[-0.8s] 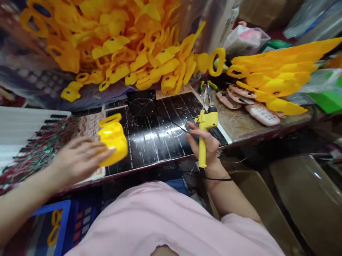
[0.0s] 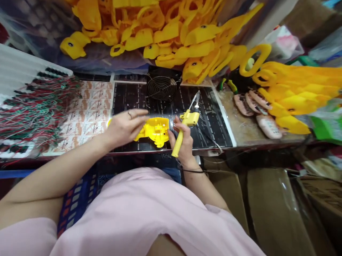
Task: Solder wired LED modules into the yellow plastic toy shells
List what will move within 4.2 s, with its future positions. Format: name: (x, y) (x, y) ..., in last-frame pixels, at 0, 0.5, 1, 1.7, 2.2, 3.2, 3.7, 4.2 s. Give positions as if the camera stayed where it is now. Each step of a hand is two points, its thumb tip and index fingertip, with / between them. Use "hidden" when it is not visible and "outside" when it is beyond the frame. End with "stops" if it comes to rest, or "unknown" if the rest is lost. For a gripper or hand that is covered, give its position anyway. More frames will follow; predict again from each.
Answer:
yellow soldering iron: (186, 123) (186, 127) (192, 129) (190, 129) (195, 130) (196, 131) (191, 121) (183, 114)
yellow toy shell with ring handle: (149, 130) (159, 130) (152, 131) stops
wired LED module: hidden hidden hidden hidden hidden hidden (113, 105) (156, 117)
white tray of wired LED modules: (24, 103) (24, 103) (24, 103) (1, 123) (34, 120) (20, 121) (57, 109) (57, 109)
left hand: (147, 126)/(152, 121) (147, 127)/(153, 118) (44, 151)/(48, 140) outside/(16, 131) outside outside (97, 108)/(102, 113) (151, 123)/(150, 127)
right hand: (169, 132)/(174, 127) (166, 137)/(174, 128) (170, 141)/(179, 133) (170, 139)/(178, 132) (172, 141)/(180, 134) (171, 140)/(185, 136) (166, 131)/(172, 126) (167, 124)/(166, 120)

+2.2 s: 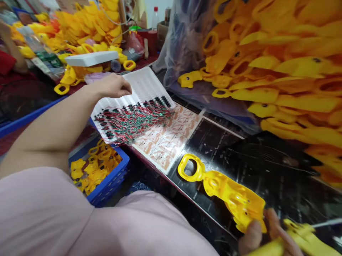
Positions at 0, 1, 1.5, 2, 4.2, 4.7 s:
yellow soldering iron: (294, 238) (295, 241) (332, 243) (319, 222) outside outside
yellow toy shell with ring handle: (224, 191) (224, 191) (224, 191) (224, 191) (236, 189) (240, 191)
wired LED module: hidden hidden (217, 146) (257, 188) (222, 147) (242, 158)
white tray of wired LED modules: (131, 105) (126, 103) (201, 138) stops
left hand: (127, 94)/(129, 94) (110, 98)/(105, 103) (206, 144)/(198, 144) (253, 195)/(237, 190) (238, 182)/(232, 184) (243, 186)/(237, 189)
right hand: (243, 218)/(268, 225) (244, 217)/(273, 232) (263, 215)/(283, 222) (268, 208)/(272, 203) outside outside

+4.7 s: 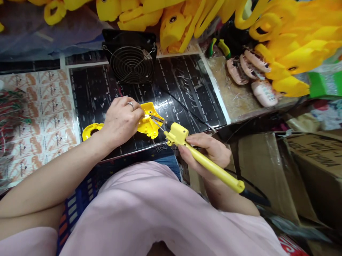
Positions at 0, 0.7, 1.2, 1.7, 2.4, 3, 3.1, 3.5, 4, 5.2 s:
yellow soldering iron: (186, 142) (180, 141) (190, 138) (187, 143) (174, 139) (172, 139) (177, 139) (181, 138) (176, 140) (173, 123)
wired LED module: (121, 94) (122, 92) (124, 92) (136, 94) (132, 92) (131, 90) (131, 92) stops
left hand: (141, 115)/(143, 120) (143, 115)/(144, 120) (143, 116)/(142, 122) (136, 119)/(138, 123) (134, 118)/(134, 121) (134, 117)/(133, 121) (134, 117)/(133, 121) (135, 117)/(133, 122) stops
right hand: (179, 144)/(184, 141) (174, 144)/(180, 150) (183, 141)/(191, 135) (177, 147)/(184, 145) (168, 145)/(176, 148) (165, 145)/(174, 148) (169, 144)/(177, 148) (173, 142)/(181, 144) (169, 145)/(175, 143) (150, 137)/(152, 130)

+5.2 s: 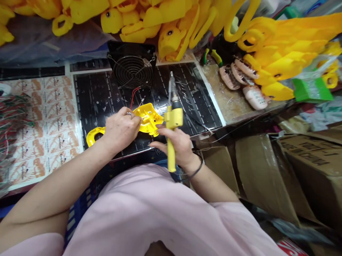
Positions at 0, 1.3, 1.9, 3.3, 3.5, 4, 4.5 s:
yellow soldering iron: (173, 124) (217, 109) (215, 110) (220, 104) (233, 102) (160, 120) (165, 115)
yellow toy shell with ring handle: (144, 119) (189, 107) (191, 105) (190, 100) (190, 103) (181, 112) (181, 112)
yellow toy shell with ring handle: hidden hidden hidden (112, 45) (103, 118) (128, 128) (128, 128)
left hand: (138, 120)/(136, 125) (186, 102)/(179, 101) (181, 99)/(179, 100) (18, 38)/(23, 14) (58, 117)/(59, 102) (2, 137)/(22, 132) outside
right hand: (151, 138)/(153, 132) (197, 116)/(203, 111) (194, 116)/(201, 110) (200, 111)/(206, 104) (195, 114)/(212, 103) (142, 137)/(146, 124) (147, 125)/(151, 115)

